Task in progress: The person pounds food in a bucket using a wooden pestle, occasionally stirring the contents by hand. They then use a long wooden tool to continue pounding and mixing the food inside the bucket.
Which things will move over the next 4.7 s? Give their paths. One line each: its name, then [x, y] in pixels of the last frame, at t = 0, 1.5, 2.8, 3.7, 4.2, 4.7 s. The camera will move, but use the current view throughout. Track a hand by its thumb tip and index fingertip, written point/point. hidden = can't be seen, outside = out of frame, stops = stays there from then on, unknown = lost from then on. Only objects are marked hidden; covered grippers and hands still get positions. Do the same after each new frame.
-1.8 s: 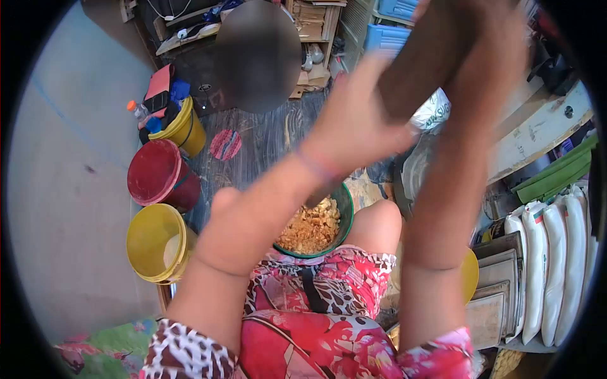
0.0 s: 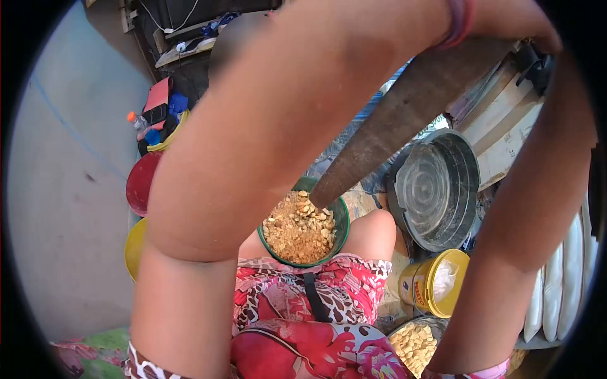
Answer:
long wooden pestle: [417, 109] [444, 85] [470, 54] [405, 110] [419, 92] [461, 87]
left hand: [532, 68]/[512, 41] [338, 216]/[339, 189] [478, 135]/[468, 82] [406, 167]/[392, 114] [337, 209]/[335, 177] [448, 155]/[444, 83]

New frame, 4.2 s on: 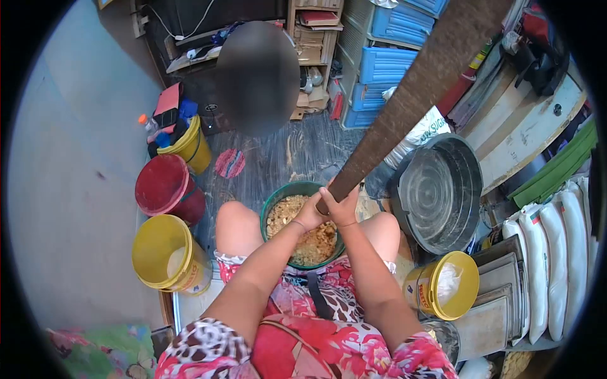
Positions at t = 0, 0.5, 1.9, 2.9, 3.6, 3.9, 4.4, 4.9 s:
long wooden pestle: [417, 95] [439, 77] [393, 91] [392, 88] [371, 97] [385, 100] [414, 81] [422, 94]
left hand: [342, 209]/[340, 179] [437, 140]/[431, 78] [353, 185]/[344, 152] [363, 171]/[357, 132] [473, 33]/[455, 27] [332, 212]/[329, 182] [342, 202]/[341, 170] [341, 203]/[338, 167]
right hand: [327, 180]/[346, 160] outside [336, 139]/[371, 102] [349, 116]/[378, 89] unknown

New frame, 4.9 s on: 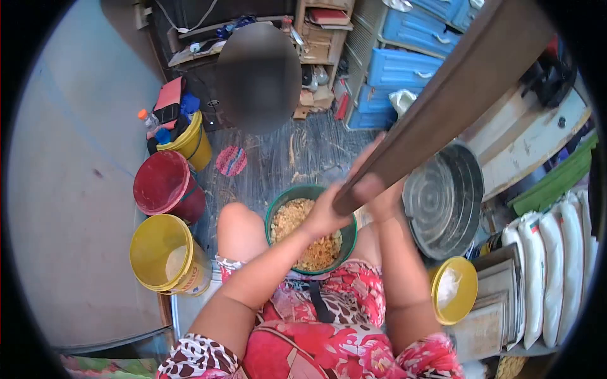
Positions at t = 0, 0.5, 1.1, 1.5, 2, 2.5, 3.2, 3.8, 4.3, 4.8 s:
long wooden pestle: [441, 106] [472, 122] [397, 94] [400, 87] [417, 94] [382, 95] [367, 97] [358, 86] [351, 97] [465, 98]
left hand: [351, 210]/[350, 174] [395, 209]/[400, 144] [332, 215]/[333, 199] [354, 208]/[352, 169] [333, 220]/[330, 195] [339, 206]/[330, 180] [333, 209]/[325, 180] [344, 204]/[330, 168] [337, 207]/[328, 180] [472, 158]/[472, 84]
right hand: [347, 187]/[371, 144] [397, 138]/[435, 111] [309, 207]/[329, 183] [350, 144]/[399, 90] [323, 189]/[337, 174] [328, 201]/[331, 188] [323, 227]/[326, 218] outside/[389, 368] [352, 236]/[389, 195] [484, 15]/outside

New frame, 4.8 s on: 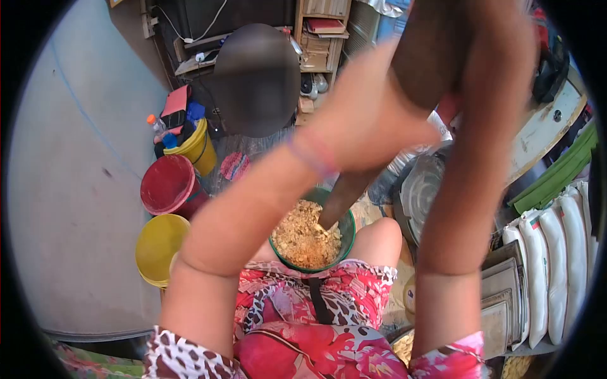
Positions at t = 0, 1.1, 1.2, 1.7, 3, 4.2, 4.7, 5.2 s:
long wooden pestle: [422, 81] [437, 41] [439, 65] [444, 117] [437, 86] [453, 106] [416, 110] [402, 120]
left hand: [438, 134]/[433, 70] [452, 82]/[435, 31] [441, 111]/[428, 61] [348, 220]/[347, 201] [384, 194]/[380, 151] [445, 161]/[437, 94] [338, 218]/[336, 188] [307, 263]/[306, 249]
right hand: [423, 7]/outside outside [464, 10]/[443, 9] [349, 191]/[380, 175] [355, 162]/[401, 130] [504, 32]/[473, 30] [323, 189]/[341, 172] [325, 187]/[341, 174]

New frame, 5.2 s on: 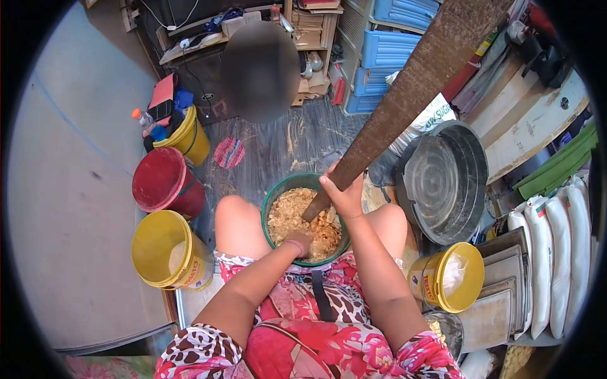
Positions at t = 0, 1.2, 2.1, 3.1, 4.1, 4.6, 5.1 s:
long wooden pestle: [408, 99] [413, 81] [407, 67] [452, 86] [429, 73] [424, 70] [426, 59]
left hand: [308, 253]/[307, 238] [305, 207]/[301, 185] [385, 152]/[374, 106] [380, 181]/[378, 142] [392, 157]/[384, 113] [363, 187]/[359, 154] [383, 149]/[377, 105]
right hand: [323, 175]/[341, 160] [322, 176]/[346, 154] [367, 89]/[402, 63] [399, 105]/[422, 87] [379, 97]/[416, 67] [337, 154]/[388, 121] [382, 82]/[419, 52]

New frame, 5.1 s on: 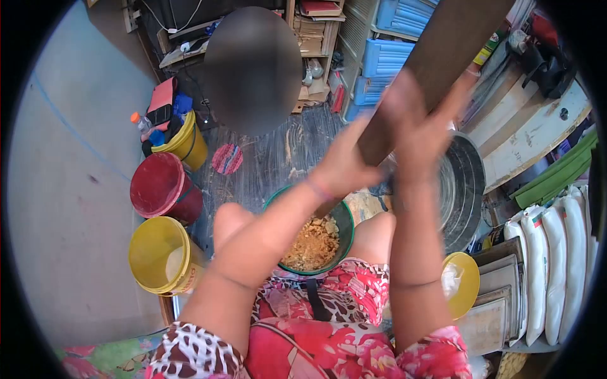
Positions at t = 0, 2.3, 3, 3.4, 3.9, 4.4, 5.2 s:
long wooden pestle: [427, 78] [394, 91] [416, 105] [426, 95] [476, 96] [438, 121] [385, 64]
left hand: [380, 166]/[376, 122] [333, 213]/[331, 192] [548, 78]/[523, 64] [341, 211]/[340, 186] [414, 198]/[414, 132] [349, 239]/[346, 202] [399, 117]/[390, 72]
right hand: [382, 101]/[420, 72] [316, 188]/[335, 167] unknown

